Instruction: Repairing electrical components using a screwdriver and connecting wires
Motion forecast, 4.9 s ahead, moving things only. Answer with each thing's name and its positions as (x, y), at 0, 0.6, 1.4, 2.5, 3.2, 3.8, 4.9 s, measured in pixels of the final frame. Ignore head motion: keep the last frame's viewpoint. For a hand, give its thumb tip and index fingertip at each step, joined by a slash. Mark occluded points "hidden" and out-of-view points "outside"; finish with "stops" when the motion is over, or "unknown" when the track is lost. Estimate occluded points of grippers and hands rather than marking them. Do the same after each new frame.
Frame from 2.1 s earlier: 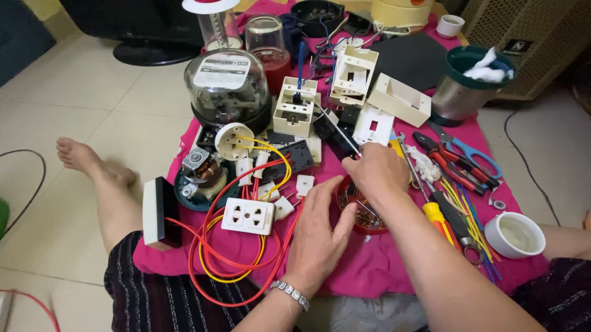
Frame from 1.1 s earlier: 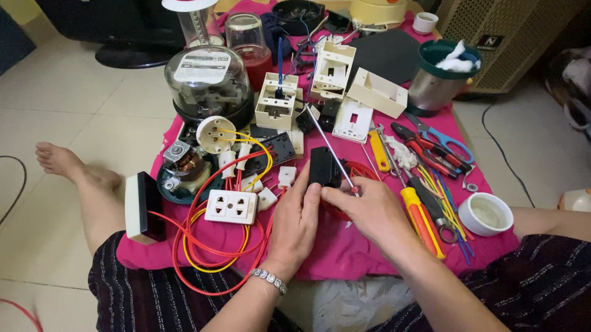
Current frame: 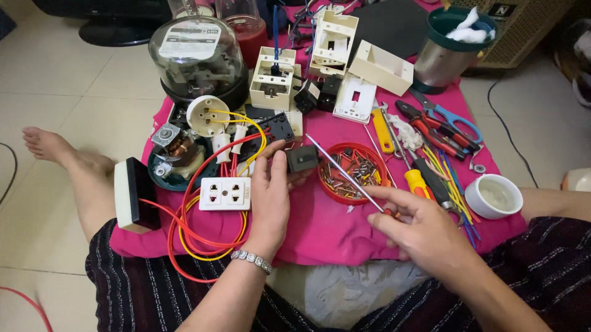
long red-handled screwdriver: (362, 192) (382, 181) (371, 190) (378, 216) (369, 221) (370, 221) (375, 216)
left hand: (278, 157)/(285, 144) (299, 166)/(289, 151) (304, 171)/(289, 147) (303, 177)/(289, 144) (301, 184)/(297, 148) (303, 184)/(300, 149) (298, 185)/(297, 150)
right hand: (375, 221)/(365, 193) (383, 204)/(378, 218) (372, 212)/(365, 221) (391, 241)/(380, 223) (388, 229)/(367, 232) (384, 232)/(364, 226) (380, 235)/(359, 212)

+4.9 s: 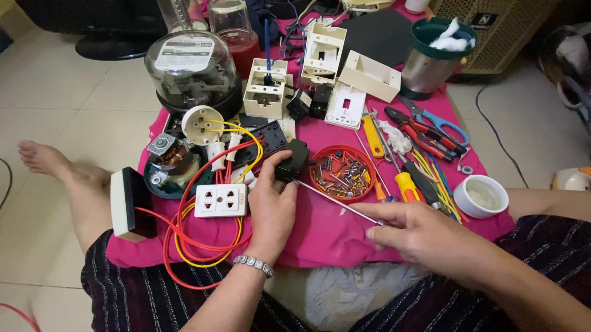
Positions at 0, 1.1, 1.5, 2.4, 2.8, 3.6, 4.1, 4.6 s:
black circuit breaker: (293, 160) (297, 142) (295, 139) (293, 136) (297, 143) (301, 133) (297, 143) (290, 126)
long red-handled screwdriver: (366, 217) (357, 212) (358, 210) (357, 210) (360, 218) (357, 210) (356, 199) (368, 193)
left hand: (291, 189)/(288, 155) (290, 154)/(286, 136) (287, 152)/(282, 134) (284, 151)/(283, 127) (287, 150)/(287, 135) (288, 138)/(288, 123) (285, 148)/(284, 136) (278, 131)/(282, 123)
right hand: (371, 234)/(351, 213) (367, 225)/(349, 209) (365, 227)/(346, 204) (379, 221)/(351, 204) (366, 231)/(345, 211) (375, 226)/(347, 208) (383, 227)/(357, 194) (395, 227)/(376, 193)

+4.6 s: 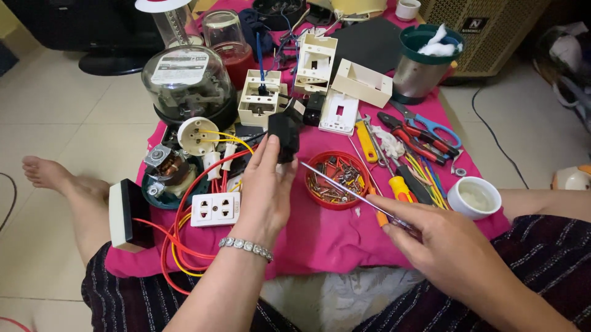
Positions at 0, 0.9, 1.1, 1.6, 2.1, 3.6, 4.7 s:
black circuit breaker: (284, 136) (279, 149) (277, 150) (278, 150) (283, 151) stops
long red-handled screwdriver: (362, 199) (357, 202) (356, 202) (354, 202) (349, 207) stops
left hand: (271, 141)/(276, 133) (265, 157)/(278, 156) (259, 154)/(278, 156) (261, 157)/(278, 158) (265, 160)/(281, 158) (276, 158)/(275, 145) (276, 161)/(275, 148)
right hand: (390, 232)/(370, 199) (385, 236)/(366, 207) (384, 234)/(368, 208) (384, 235)/(368, 208) (377, 240)/(361, 213) (371, 232)/(349, 206) (373, 227)/(360, 216)

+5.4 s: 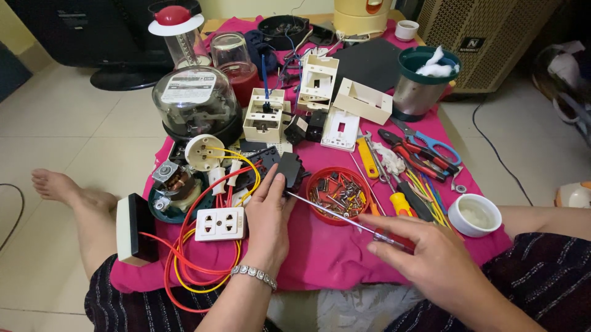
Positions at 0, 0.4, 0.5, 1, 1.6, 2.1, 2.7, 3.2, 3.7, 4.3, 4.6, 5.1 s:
black circuit breaker: (290, 170) (289, 170) (290, 170) (291, 171) (290, 172) (290, 171) (292, 173) (283, 171) (289, 168) (301, 173) stops
long red-handled screwdriver: (351, 222) (352, 225) (353, 226) (354, 224) (353, 225) (356, 225) (357, 226) (361, 220) (365, 194) (358, 188) stops
left hand: (279, 178)/(277, 164) (277, 178)/(277, 165) (278, 179)/(277, 166) (278, 178)/(278, 166) (278, 180)/(277, 167) (278, 179)/(278, 166) (277, 181)/(278, 166) (264, 177)/(278, 174) (272, 173)/(281, 173) (292, 186)/(301, 173) (293, 190)/(300, 174) (290, 187)/(303, 180)
right hand: (372, 247)/(363, 220) (376, 241)/(363, 232) (376, 244)/(365, 238) (374, 248)/(366, 223) (379, 241)/(367, 231) (378, 244)/(368, 229) (377, 249)/(371, 221) (386, 243)/(376, 228) (385, 220)/(378, 197) (419, 205)/(427, 203) (413, 214)/(422, 208) (427, 199)/(429, 194)

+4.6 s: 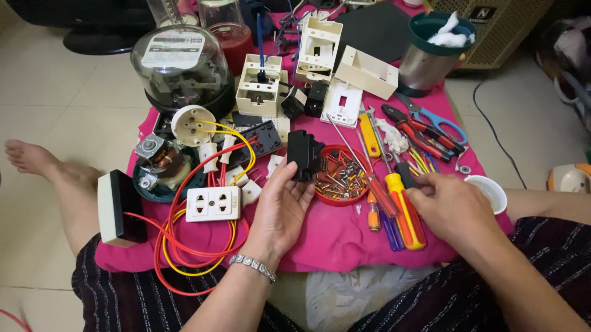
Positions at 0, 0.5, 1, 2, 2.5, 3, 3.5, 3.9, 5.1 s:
black circuit breaker: (304, 155) (300, 154) (297, 160) (298, 158) (298, 157) (300, 158) (300, 158) (301, 158) (318, 146)
short red wire piece: hidden hidden (398, 166) (325, 196) (330, 195) (327, 197) (327, 197) (325, 190) (314, 187)
left hand: (290, 167)/(298, 150) (287, 164)/(301, 157) (281, 163)/(301, 158) (293, 169)/(294, 156) (298, 168)/(283, 144) (303, 167)/(282, 143) (306, 168)/(279, 143) (307, 170)/(282, 144) (305, 162)/(309, 141)
right hand: (414, 195)/(423, 189) (429, 179)/(432, 174) (396, 167)/(397, 161) (334, 205)/(326, 195) (336, 205)/(329, 197) (332, 205)/(324, 198) (331, 202)/(326, 196) (330, 199)/(326, 198) (315, 197)/(322, 195)

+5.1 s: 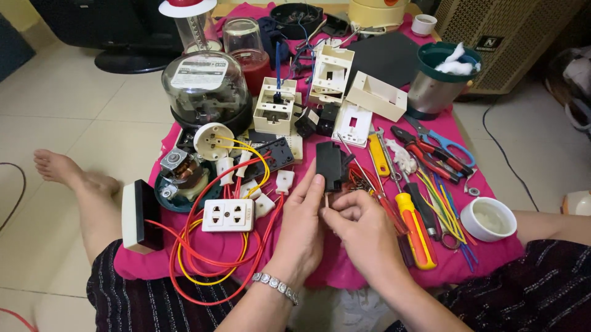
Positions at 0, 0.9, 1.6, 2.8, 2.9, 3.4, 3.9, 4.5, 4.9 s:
black circuit breaker: (331, 165) (339, 162) (316, 159) (308, 170) (306, 170) (307, 172) stops
long red-handled screwdriver: (371, 184) (371, 184) (371, 184) (392, 185) (391, 189) (393, 221) (391, 226) stops
short red wire piece: (327, 204) (333, 204) (307, 207) (293, 217) stops
left hand: (320, 180)/(323, 160) (331, 181)/(331, 157) (304, 172)/(303, 154) (297, 180)/(298, 167) (294, 181)/(301, 166) (292, 181)/(302, 173) (293, 182)/(303, 174) (294, 183)/(304, 172) (297, 183)/(306, 169)
right hand: (328, 214)/(334, 212) (335, 208)/(343, 211) (377, 209)/(380, 201) (412, 205)/(402, 191) (416, 212)/(406, 202) (420, 247)/(413, 230) (413, 249)/(406, 235) (414, 244)/(399, 237) (416, 243)/(402, 238)

